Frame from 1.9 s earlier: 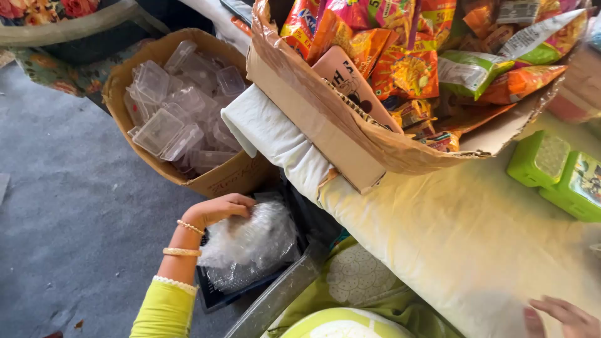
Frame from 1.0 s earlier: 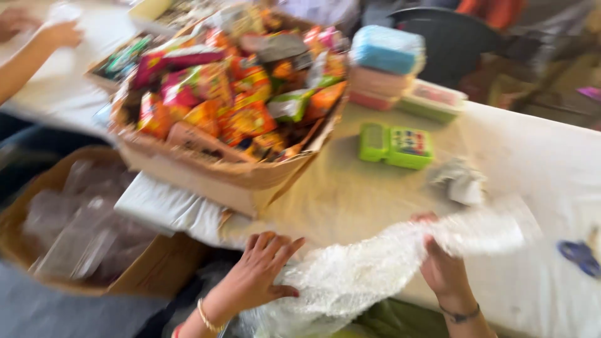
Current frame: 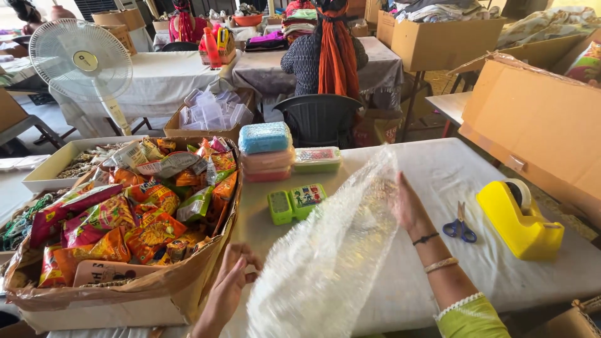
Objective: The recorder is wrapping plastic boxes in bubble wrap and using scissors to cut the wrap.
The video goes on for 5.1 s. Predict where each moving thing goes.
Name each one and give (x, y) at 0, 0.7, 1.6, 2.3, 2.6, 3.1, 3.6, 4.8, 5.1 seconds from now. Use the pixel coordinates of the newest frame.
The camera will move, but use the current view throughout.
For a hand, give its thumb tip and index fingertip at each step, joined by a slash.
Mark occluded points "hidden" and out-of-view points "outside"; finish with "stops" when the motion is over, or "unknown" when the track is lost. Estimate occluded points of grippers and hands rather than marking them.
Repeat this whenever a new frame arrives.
clear bubble wrap sheet: (324, 258) (326, 234) (329, 255) (349, 203) (353, 159) (342, 236) (346, 237) (350, 237) (348, 242)
left hand: (241, 268)/(249, 249) (265, 172)/(266, 157) (253, 221)/(257, 214) (262, 164)/(259, 152) (247, 193)/(250, 188) (252, 291)/(260, 279) (256, 292)/(265, 273) (355, 280)/(360, 248) (320, 287)/(319, 250)
right hand: (398, 171)/(380, 169) (398, 171)/(407, 159) (428, 218)/(425, 214) (462, 157)/(466, 152) (480, 180)/(485, 181) (468, 270)/(458, 260) (463, 262)/(456, 251) (375, 261)/(387, 234) (429, 270)/(447, 243)

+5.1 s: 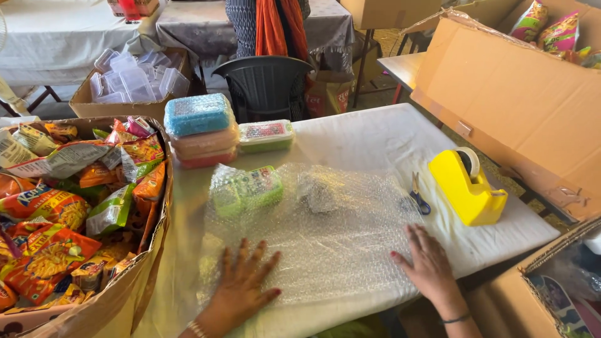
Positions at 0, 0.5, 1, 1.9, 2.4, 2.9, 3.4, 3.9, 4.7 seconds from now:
clear bubble wrap sheet: (310, 235) (321, 242) (319, 241) (272, 256) (271, 262) (267, 264) (263, 266) (258, 261) (266, 255)
blue-handled scissors: (415, 196) (415, 196) (415, 196) (411, 195) (385, 215) (385, 270) (376, 275) (377, 279) (374, 283)
left hand: (280, 291)/(278, 251) (233, 291)/(227, 254) (226, 292)/(230, 282) (327, 222)/(322, 213) (318, 229)/(321, 220) (321, 238)/(324, 228) (328, 255)/(332, 245) (334, 260)/(335, 251) (334, 275)/(325, 260)
right hand: (393, 255)/(409, 225) (423, 265)/(419, 243) (428, 272)/(419, 261) (405, 198)/(414, 189) (389, 234)/(378, 211) (407, 292)/(375, 282) (385, 293)/(368, 284) (385, 298)/(372, 292) (388, 312)/(370, 294)

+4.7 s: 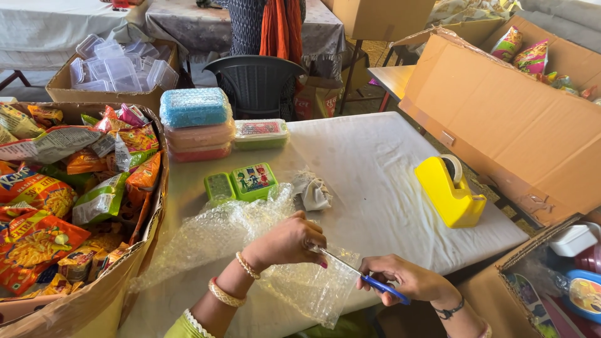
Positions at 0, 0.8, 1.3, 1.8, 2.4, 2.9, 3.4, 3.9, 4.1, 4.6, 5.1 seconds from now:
clear bubble wrap sheet: (258, 249) (261, 253) (266, 258) (272, 262) (276, 262) (284, 266) (285, 264) (290, 267) (290, 270) (304, 256) (297, 266)
blue-handled scissors: (363, 277) (368, 279) (370, 281) (375, 282) (368, 278) (368, 282) (370, 283) (369, 285) (366, 286) stops
left hand: (325, 269)/(317, 255) (314, 263)/(306, 249) (319, 264)/(315, 250) (322, 266)/(320, 252) (325, 271)/(323, 257) (316, 267)/(315, 242) (316, 262)/(313, 251) (317, 268)/(314, 256) (321, 272)/(317, 260) (311, 271)/(314, 247) (315, 269)/(311, 256)
right hand: (378, 303)/(361, 288) (382, 306)/(367, 292) (386, 306)/(369, 291) (399, 311)/(371, 294) (393, 306)/(362, 289) (381, 312)/(363, 290) (391, 308)/(362, 296) (384, 311)/(361, 298) (392, 315)/(363, 300) (381, 317)/(371, 301) (391, 317)/(368, 306)

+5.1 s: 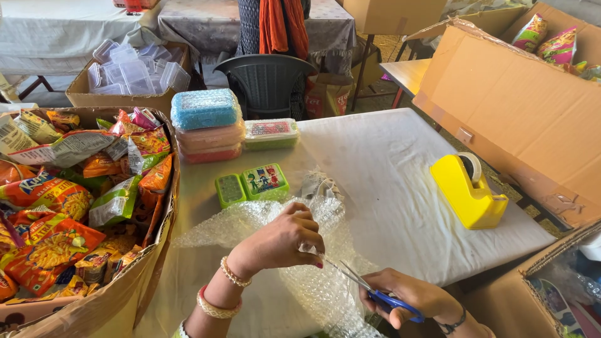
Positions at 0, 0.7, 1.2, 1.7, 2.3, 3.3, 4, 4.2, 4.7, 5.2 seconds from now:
clear bubble wrap sheet: (305, 268) (306, 262) (314, 263) (323, 257) (329, 262) (345, 266) (353, 270) (355, 271) (347, 272) (347, 272)
blue-handled scissors: (372, 291) (366, 288) (371, 296) (370, 292) (374, 293) (380, 299) stops
left hand: (324, 271)/(319, 258) (327, 278)/(325, 259) (323, 275)/(317, 259) (327, 280)/(331, 254) (337, 283)/(332, 263) (343, 282)/(336, 263) (338, 268)/(335, 252) (341, 265)/(336, 251) (345, 275)/(344, 261) (346, 275)/(342, 260)
right hand: (400, 322)/(378, 308) (379, 322)/(371, 306) (395, 327)/(371, 309) (373, 334)/(377, 308) (387, 326)/(376, 309) (402, 336)/(382, 320) (410, 330)/(369, 313) (403, 329)/(371, 301) (405, 332)/(370, 311) (405, 326)/(366, 300)

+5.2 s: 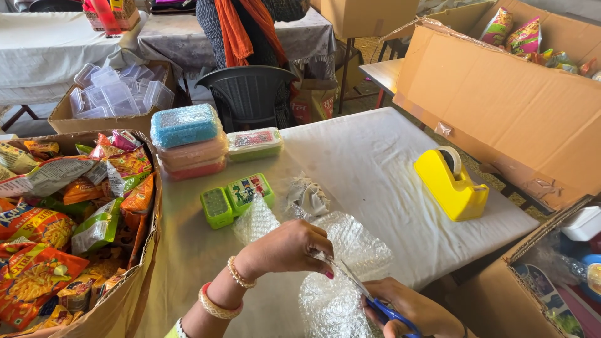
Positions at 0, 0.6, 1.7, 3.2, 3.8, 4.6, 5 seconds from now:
blue-handled scissors: (369, 298) (367, 303) (366, 306) (357, 306) (359, 309) (363, 305) (361, 305)
left hand: (332, 277)/(328, 263) (313, 265)/(313, 249) (322, 272)/(325, 259) (322, 293)/(323, 272) (315, 283)/(312, 268) (313, 279)/(316, 268) (317, 283)/(318, 272)
right hand: (392, 324)/(357, 300) (389, 331)/(363, 305) (386, 330)/(356, 308) (362, 337)/(371, 323) outside/(366, 322) stops

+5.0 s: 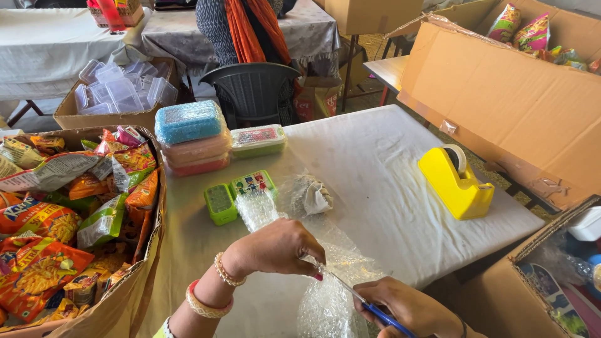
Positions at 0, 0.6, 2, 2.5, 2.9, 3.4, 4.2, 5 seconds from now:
clear bubble wrap sheet: (331, 272) (329, 268) (334, 256) (326, 263) stops
blue-handled scissors: (364, 301) (362, 301) (363, 299) (369, 304) (369, 305) (364, 304) (369, 313) (370, 309)
left hand: (320, 279)/(321, 269) (324, 284)/(323, 273) (314, 282)/(314, 258) (307, 265)/(306, 256) (307, 265)/(306, 258) (313, 273)/(311, 266) (310, 268)/(306, 262) (307, 267)/(302, 259)
right hand: (386, 333)/(372, 315) (378, 335)/(371, 313) (369, 332)/(379, 316) (392, 332)/(367, 318) (380, 333)/(384, 321) (369, 336)/(378, 321) (376, 336)/(379, 327) outside/(378, 323)

